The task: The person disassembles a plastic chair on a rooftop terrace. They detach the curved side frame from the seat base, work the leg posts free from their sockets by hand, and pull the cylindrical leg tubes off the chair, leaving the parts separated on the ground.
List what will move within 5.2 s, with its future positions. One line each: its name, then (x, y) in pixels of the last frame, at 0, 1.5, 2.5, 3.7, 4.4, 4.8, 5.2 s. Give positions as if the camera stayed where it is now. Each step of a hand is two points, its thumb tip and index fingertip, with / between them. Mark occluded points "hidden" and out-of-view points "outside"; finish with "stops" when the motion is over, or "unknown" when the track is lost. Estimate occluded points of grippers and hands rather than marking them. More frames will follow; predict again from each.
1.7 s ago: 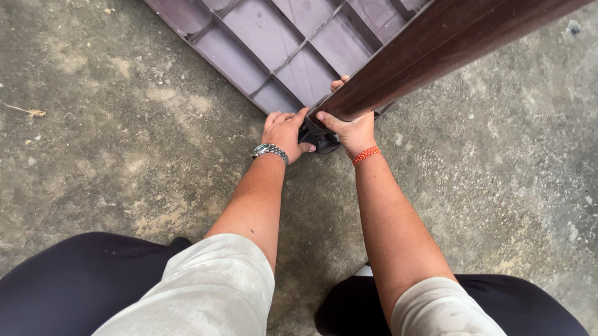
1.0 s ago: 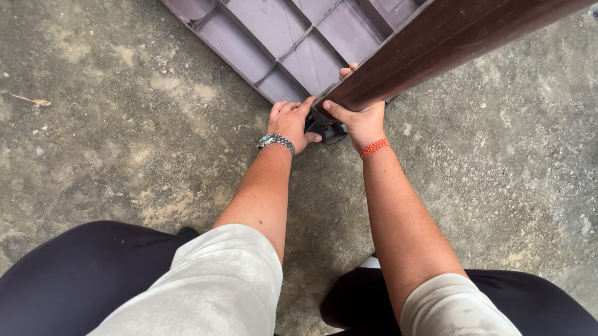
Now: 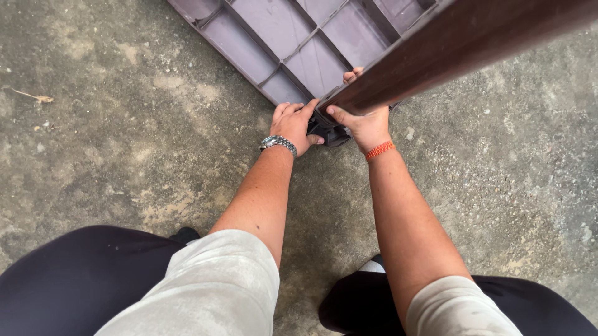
dark brown plastic leg tube: (444, 49) (476, 21) (481, 38) outside outside hidden hidden
left hand: (323, 144)/(318, 96) (299, 29)/(301, 17) (324, 51)/(332, 40) (327, 62)/(340, 72) (364, 8)/(384, 19) unknown
right hand: (328, 112)/(354, 70) (472, 67)/(425, 27) (374, 72)/(353, 55) (387, 80)/(362, 67) (442, 41)/(407, 27) unknown

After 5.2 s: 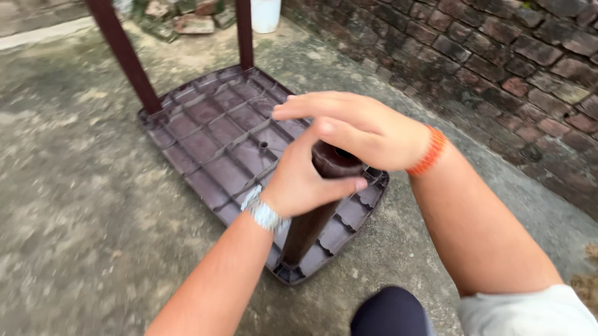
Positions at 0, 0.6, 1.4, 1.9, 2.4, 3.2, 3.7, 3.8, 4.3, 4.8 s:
dark brown plastic leg tube: (313, 213) (324, 204) (316, 218) (314, 219) (320, 228) (319, 230) (317, 234) (316, 230) (313, 218) (313, 218)
left hand: (358, 185)/(341, 130) (334, 172)/(327, 145) (345, 168)/(329, 136) (345, 164)/(333, 130) (348, 164)/(337, 134) (348, 166)/(338, 141) (347, 164)/(336, 138) (345, 164)/(336, 140) (345, 163)/(333, 126) (347, 160)/(336, 129)
right hand: (319, 121)/(287, 113) (286, 151)/(270, 146) (284, 141)/(262, 128) (277, 142)/(256, 102) (266, 151)/(260, 118) (263, 122)/(276, 119) (252, 140)/(246, 96) (252, 150)/(246, 113) (270, 67)/(260, 40) (250, 114)/(237, 63)

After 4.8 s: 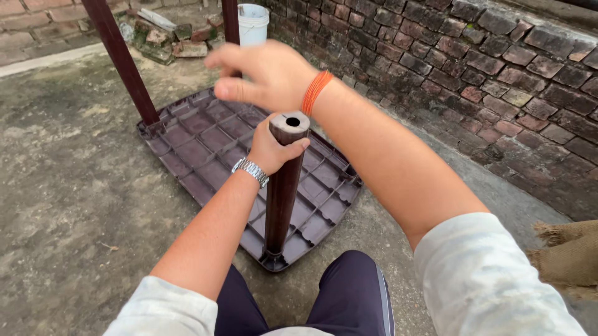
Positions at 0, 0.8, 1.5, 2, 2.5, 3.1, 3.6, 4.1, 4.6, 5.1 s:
dark brown plastic leg tube: (282, 191) (281, 191) (281, 192) (281, 193) (282, 193) (281, 192) (281, 193) (280, 195) (280, 196) (281, 207)
left hand: (307, 142)/(298, 119) (304, 144)/(296, 118) (303, 145)/(293, 116) (305, 148)/(296, 125) (307, 146)/(297, 121) (306, 146)/(295, 115) (304, 147)/(294, 116) (302, 150)/(295, 129) (302, 154)/(290, 125) (303, 184)/(292, 139)
right hand: (221, 93)/(213, 62) (231, 18)/outside (243, 23)/outside (228, 110)/(239, 87) (237, 105)/(248, 91) (222, 79)/(237, 67) (238, 14)/(253, 13) (235, 112)/(256, 106) (240, 120)/(251, 107) (246, 125)/(247, 103)

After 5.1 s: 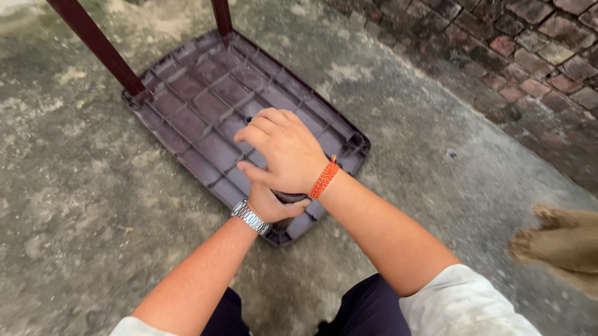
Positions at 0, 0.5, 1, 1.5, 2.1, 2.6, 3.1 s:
dark brown plastic leg tube: (285, 217) (281, 213) (289, 202) (289, 202) (289, 202) (289, 202) hidden
left hand: (306, 204)/(294, 153) (301, 220)/(274, 164) (327, 247)/(284, 164) outside/(404, 215) unknown
right hand: (242, 167)/(241, 140) (250, 157)/(256, 123) (356, 217)/(375, 157) outside/(567, 278) unknown

